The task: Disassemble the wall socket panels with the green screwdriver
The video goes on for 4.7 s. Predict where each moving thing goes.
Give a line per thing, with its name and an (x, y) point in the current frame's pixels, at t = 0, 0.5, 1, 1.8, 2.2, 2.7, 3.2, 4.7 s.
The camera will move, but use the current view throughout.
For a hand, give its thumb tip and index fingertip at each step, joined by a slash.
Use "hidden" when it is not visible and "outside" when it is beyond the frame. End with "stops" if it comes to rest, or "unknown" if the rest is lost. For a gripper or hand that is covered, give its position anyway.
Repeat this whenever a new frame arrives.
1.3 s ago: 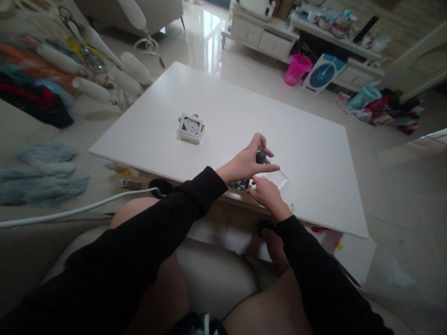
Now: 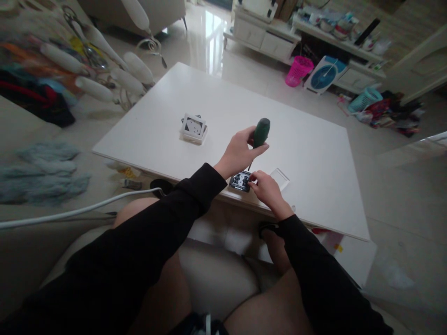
green screwdriver: (261, 134) (259, 133) (259, 132) (259, 131) (258, 130) (256, 130) (252, 136) (256, 155)
left hand: (267, 146)/(265, 139) (266, 145)/(264, 140) (265, 146)/(263, 140) (265, 145)/(262, 140) (264, 144)/(261, 139) (264, 143)/(260, 139) (257, 142)/(254, 144) (268, 146)/(261, 159)
right hand: (250, 183)/(249, 182) (250, 181)/(250, 182) (251, 181)/(249, 180) (267, 174)/(264, 174) (278, 182)/(277, 183) (281, 178)/(277, 178) (244, 193)/(246, 174) (249, 194)/(249, 176)

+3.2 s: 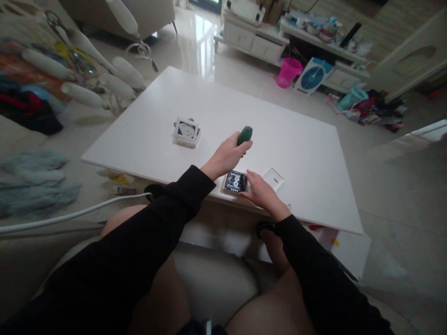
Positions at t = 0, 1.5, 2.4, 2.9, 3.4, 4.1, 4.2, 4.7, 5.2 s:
green screwdriver: (244, 138) (248, 156) (249, 157) (249, 160) (250, 158) (247, 153) (246, 152) (248, 154) (249, 159)
left hand: (249, 144)/(246, 146) (259, 147)/(253, 160) (259, 152)/(253, 162) (256, 150)/(260, 162) (261, 151)/(259, 161) (259, 155)/(249, 151) (260, 154)/(255, 152) (261, 157)/(249, 153) (262, 150)/(259, 161)

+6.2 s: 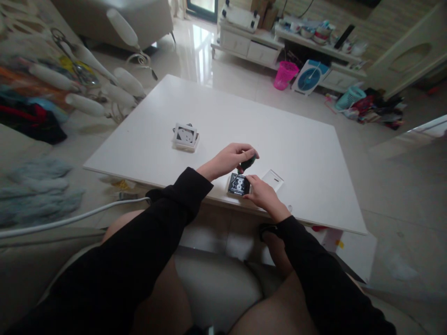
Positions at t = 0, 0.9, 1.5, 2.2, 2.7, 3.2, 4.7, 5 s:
left hand: (258, 153)/(257, 161) (258, 157)/(247, 154) (258, 158)/(246, 154) (257, 161)/(249, 153) (254, 149)/(256, 157) (259, 161)/(247, 155) (255, 151)/(253, 153) (258, 157)/(246, 154)

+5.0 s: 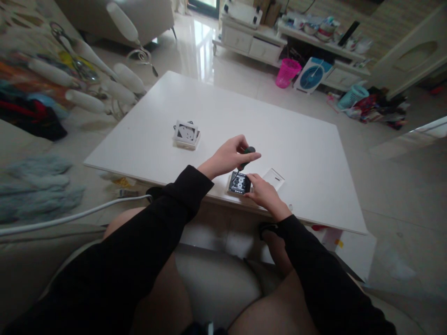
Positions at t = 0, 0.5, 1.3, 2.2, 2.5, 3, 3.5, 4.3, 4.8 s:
left hand: (259, 155)/(248, 152) (258, 150)/(252, 155) (259, 151)/(253, 149) (256, 149)/(256, 156) (254, 150)/(246, 147) (256, 145)/(254, 152) (251, 141)/(255, 149) (256, 149)/(246, 146) (255, 149)/(249, 152)

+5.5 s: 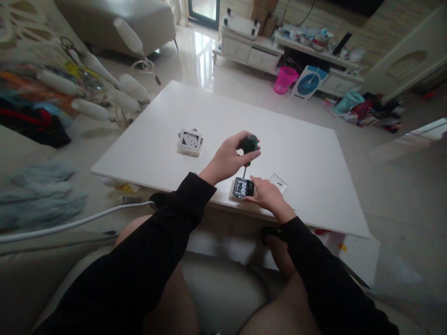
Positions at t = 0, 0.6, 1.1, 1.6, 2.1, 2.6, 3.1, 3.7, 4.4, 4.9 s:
green screwdriver: (249, 146) (242, 138) (242, 138) (242, 140) (242, 140) (242, 140) (241, 140) (242, 139) (244, 154) (246, 159)
left hand: (259, 154)/(257, 146) (254, 141)/(249, 137) (255, 141)/(249, 137) (255, 142)/(249, 139) (254, 143)/(249, 138) (254, 142)/(248, 138) (254, 142)/(248, 139) (254, 141)/(248, 139) (252, 158)/(246, 158) (251, 166)/(248, 163)
right hand: (245, 196)/(249, 179) (239, 187)/(238, 186) stops

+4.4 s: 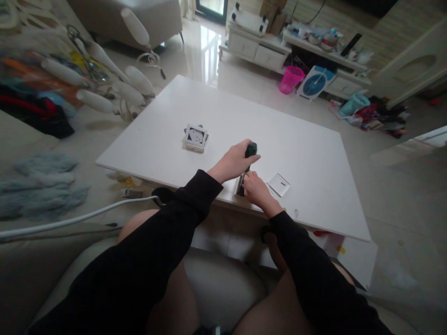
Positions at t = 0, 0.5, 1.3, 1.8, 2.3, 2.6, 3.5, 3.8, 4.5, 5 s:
green screwdriver: (250, 152) (252, 157) (252, 159) (253, 159) (252, 158) (253, 158) (252, 153) (245, 144) (267, 163) (279, 170)
black socket module in white box: (241, 188) (241, 188) (241, 188) (241, 188) (241, 188) (241, 188) (241, 188) (241, 188) (241, 188) (252, 190)
left hand: (258, 156)/(253, 156) (257, 165)/(254, 161) (256, 166)/(255, 162) (256, 166)/(255, 162) (256, 165)/(254, 161) (257, 166)/(255, 162) (261, 158)/(256, 156) (254, 143)/(249, 143) (275, 169)/(273, 162) (244, 203)/(256, 184)
right hand: (244, 185)/(242, 183) (245, 185)/(242, 182) (244, 183)/(242, 184) (244, 183)/(243, 186) (245, 182)/(242, 179) (243, 185)/(238, 180) (276, 179)/(275, 180) (281, 185)/(281, 187) (265, 178)/(267, 165) (281, 179)/(278, 171)

